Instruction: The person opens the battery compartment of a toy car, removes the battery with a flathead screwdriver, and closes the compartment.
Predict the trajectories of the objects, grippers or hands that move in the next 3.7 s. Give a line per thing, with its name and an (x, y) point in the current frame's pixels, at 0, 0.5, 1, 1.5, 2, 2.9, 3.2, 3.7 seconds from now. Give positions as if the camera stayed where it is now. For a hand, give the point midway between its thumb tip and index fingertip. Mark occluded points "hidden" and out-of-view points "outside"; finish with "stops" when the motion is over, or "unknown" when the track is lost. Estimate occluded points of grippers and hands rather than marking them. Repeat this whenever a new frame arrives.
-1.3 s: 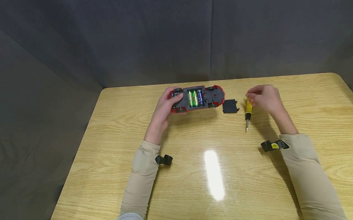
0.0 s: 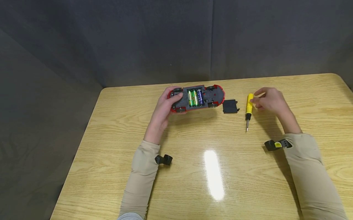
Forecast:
yellow flathead screwdriver: (249, 111) (249, 111) (249, 111) (249, 111) (250, 110) (254, 103) (255, 94) (256, 81)
right hand: (249, 99) (248, 100) (246, 101) (245, 101) (246, 101) (252, 94) (253, 86) (256, 75)

